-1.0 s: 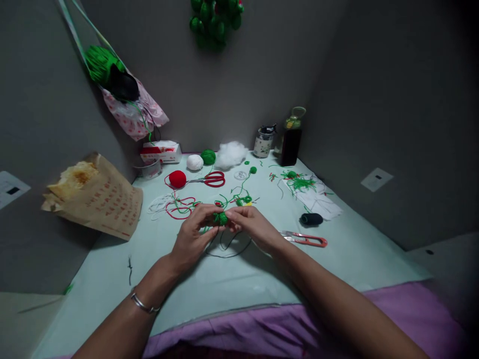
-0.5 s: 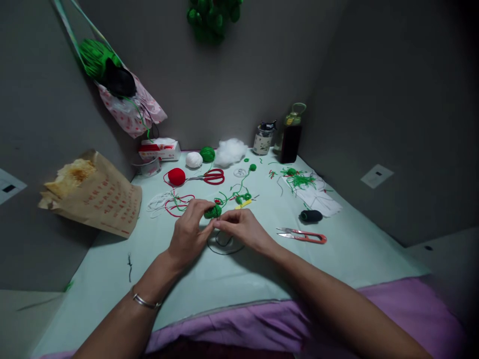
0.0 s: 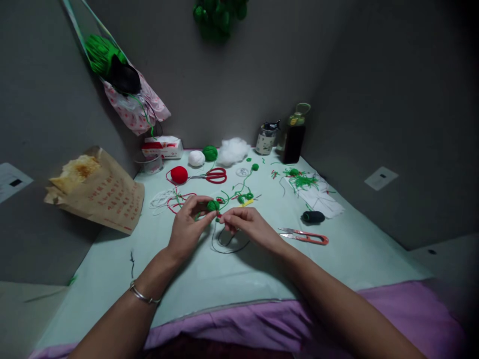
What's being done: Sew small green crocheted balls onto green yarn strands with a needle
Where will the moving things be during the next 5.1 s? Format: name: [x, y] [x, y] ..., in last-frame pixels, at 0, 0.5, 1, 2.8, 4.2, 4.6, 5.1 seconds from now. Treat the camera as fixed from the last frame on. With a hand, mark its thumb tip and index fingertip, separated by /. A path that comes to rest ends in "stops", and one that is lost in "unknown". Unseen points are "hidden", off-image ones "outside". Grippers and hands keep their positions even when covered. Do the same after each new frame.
sewing needle with dark thread: [219, 213] [225, 212] [225, 213] [384, 138] [228, 208] stops
right hand: [224, 216]/[222, 224] [230, 213]/[228, 213] [231, 215]/[225, 216] [308, 159]/[291, 156] [236, 210]/[230, 210] [235, 214]/[227, 216] [235, 214]/[228, 217]

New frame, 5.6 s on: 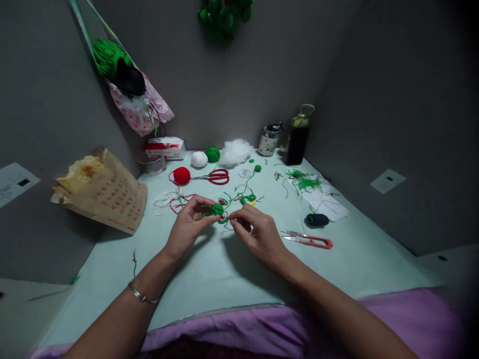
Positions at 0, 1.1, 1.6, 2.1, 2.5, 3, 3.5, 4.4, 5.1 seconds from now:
green crocheted ball piece with yarn tails: [216, 209] [224, 217] [226, 223] [226, 220] [223, 218] [222, 220] [223, 224] [216, 227] [224, 215]
sewing needle with dark thread: [227, 217] [230, 214] [298, 167] [334, 155] [234, 217] [232, 218] [234, 220] [223, 233] [229, 228]
left hand: [221, 216]/[213, 207] [228, 224]/[220, 216] [227, 226]/[228, 217] [226, 224]/[229, 213] [222, 216]/[224, 212] [215, 204]/[227, 215] [220, 209]/[228, 217] [215, 203]/[215, 209] [203, 208]/[202, 217]
right hand: [234, 220]/[229, 223] [230, 216]/[231, 218] [311, 146]/[314, 163] [335, 144]/[326, 142] [244, 218]/[236, 220] [246, 215]/[240, 223] [251, 216]/[245, 226] [220, 232]/[222, 225] [225, 226]/[223, 211]

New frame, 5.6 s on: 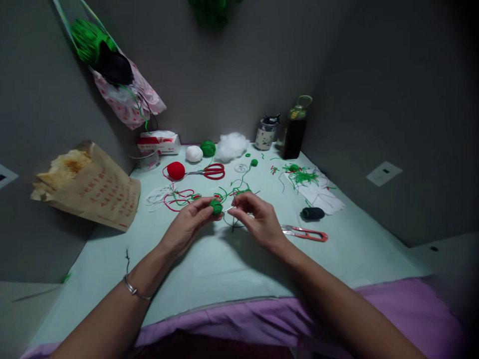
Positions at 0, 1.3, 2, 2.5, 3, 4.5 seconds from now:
left hand: [216, 207]/[220, 200] [220, 213]/[221, 201] [212, 203]/[221, 202] [217, 208]/[219, 202] [220, 213]/[220, 204] [222, 216]/[223, 207]
right hand: [229, 211]/[230, 208] [239, 207]/[232, 208] [239, 208]/[232, 210] [239, 209]/[232, 212] [236, 211]/[230, 214] [233, 214]/[228, 216]

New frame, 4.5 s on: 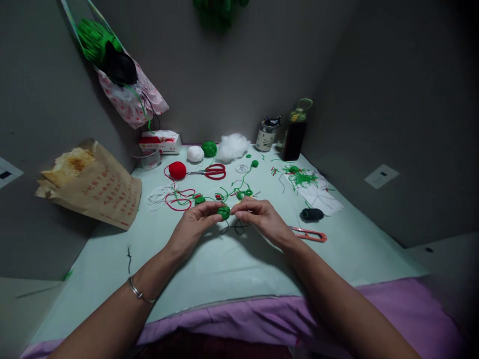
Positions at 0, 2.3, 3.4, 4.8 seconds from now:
green crocheted ball piece with yarn tails: [224, 211] [214, 206] [220, 213] [223, 217]
left hand: [224, 215]/[224, 206] [220, 211]/[213, 201] [225, 219]/[224, 207] [229, 222]/[229, 211]

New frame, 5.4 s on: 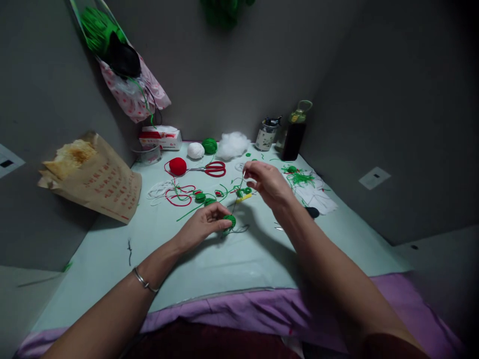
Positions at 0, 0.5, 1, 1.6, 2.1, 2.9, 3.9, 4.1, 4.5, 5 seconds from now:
green crocheted ball piece with yarn tails: [229, 221] [222, 219] [226, 219] [229, 230] [227, 218] [229, 220] [230, 229] [215, 219] [211, 205] hidden
sewing needle with dark thread: [243, 176] [321, 164] [306, 175] [280, 193] [280, 193] [280, 193] [280, 193] [280, 193] [228, 201] [222, 207]
orange thread snips: [280, 226] [280, 226] [280, 226] [280, 226] [292, 229] [249, 220] [260, 218] [284, 218] stops
left hand: [232, 220]/[229, 216] [225, 213]/[227, 215] [227, 212]/[230, 215] [233, 225]/[235, 225] [229, 220]/[235, 208] [233, 229]/[240, 209] [232, 236]/[243, 214] [220, 226]/[232, 210] [211, 201]/[215, 200] [218, 201]/[215, 214]
right hand: [242, 173]/[242, 177] [314, 140]/[322, 155] unknown

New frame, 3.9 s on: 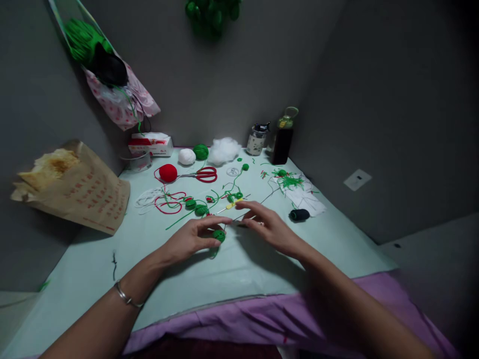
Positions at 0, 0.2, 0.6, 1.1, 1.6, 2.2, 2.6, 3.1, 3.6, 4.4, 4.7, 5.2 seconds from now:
green crocheted ball piece with yarn tails: [219, 235] [204, 226] [200, 211] hidden hidden hidden hidden hidden hidden [195, 219] stops
sewing needle with dark thread: [269, 195] [269, 195] [215, 207] [208, 213] [214, 215] [214, 217] [214, 211] [211, 214] [216, 219] [213, 208] [216, 183] [268, 176]
orange thread snips: [245, 223] [267, 223] stops
left hand: [220, 243]/[232, 219] [208, 233]/[221, 215] [199, 207]/[203, 206] [206, 207]/[203, 221] [211, 217]/[214, 219] [215, 219]/[208, 221] [209, 211]/[203, 208] [210, 211]/[208, 217] [214, 224]/[210, 230] [198, 205]/[186, 200] [157, 185]/[147, 183] [189, 201]/[188, 194]
right hand: [245, 220]/[234, 207] [221, 221]/[210, 211] [218, 208]/[219, 216] [213, 216]/[212, 221] [214, 219]/[214, 223] [214, 219]/[214, 226] [215, 214]/[215, 221] [212, 220]/[212, 225] [216, 221]/[214, 225] [222, 210]/[219, 215] [260, 185]/[258, 187] [296, 167]/[293, 170]

